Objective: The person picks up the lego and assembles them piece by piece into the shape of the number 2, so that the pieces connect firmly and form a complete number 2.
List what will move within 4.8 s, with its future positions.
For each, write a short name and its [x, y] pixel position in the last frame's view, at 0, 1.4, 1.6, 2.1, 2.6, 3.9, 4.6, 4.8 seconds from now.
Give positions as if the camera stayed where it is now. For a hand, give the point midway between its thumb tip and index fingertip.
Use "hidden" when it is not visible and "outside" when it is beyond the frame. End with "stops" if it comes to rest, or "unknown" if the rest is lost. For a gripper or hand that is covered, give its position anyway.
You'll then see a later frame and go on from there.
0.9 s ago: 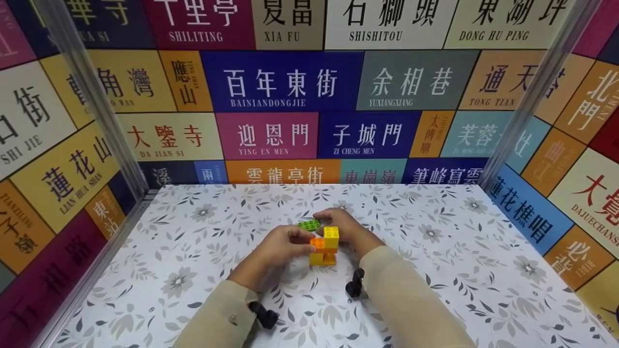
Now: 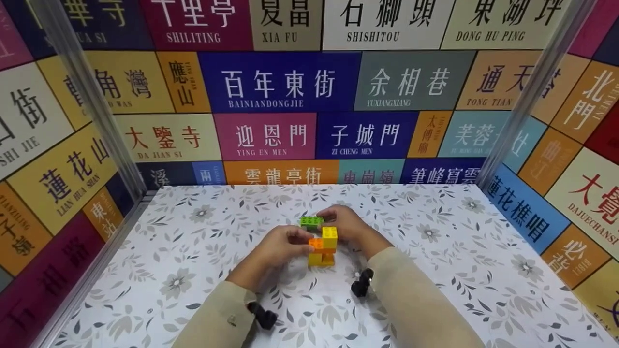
green lego brick: [311, 222] [322, 222] [323, 224] [322, 229] stops
right hand: [324, 217] [334, 217] [335, 220] [334, 223] [334, 224] [334, 226] stops

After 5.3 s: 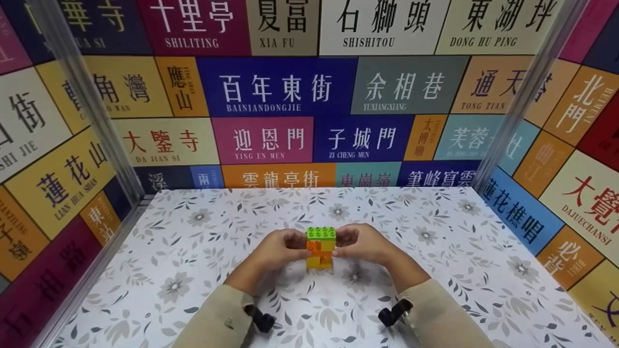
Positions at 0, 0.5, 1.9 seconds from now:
green lego brick: [321, 233] [321, 232] [317, 220]

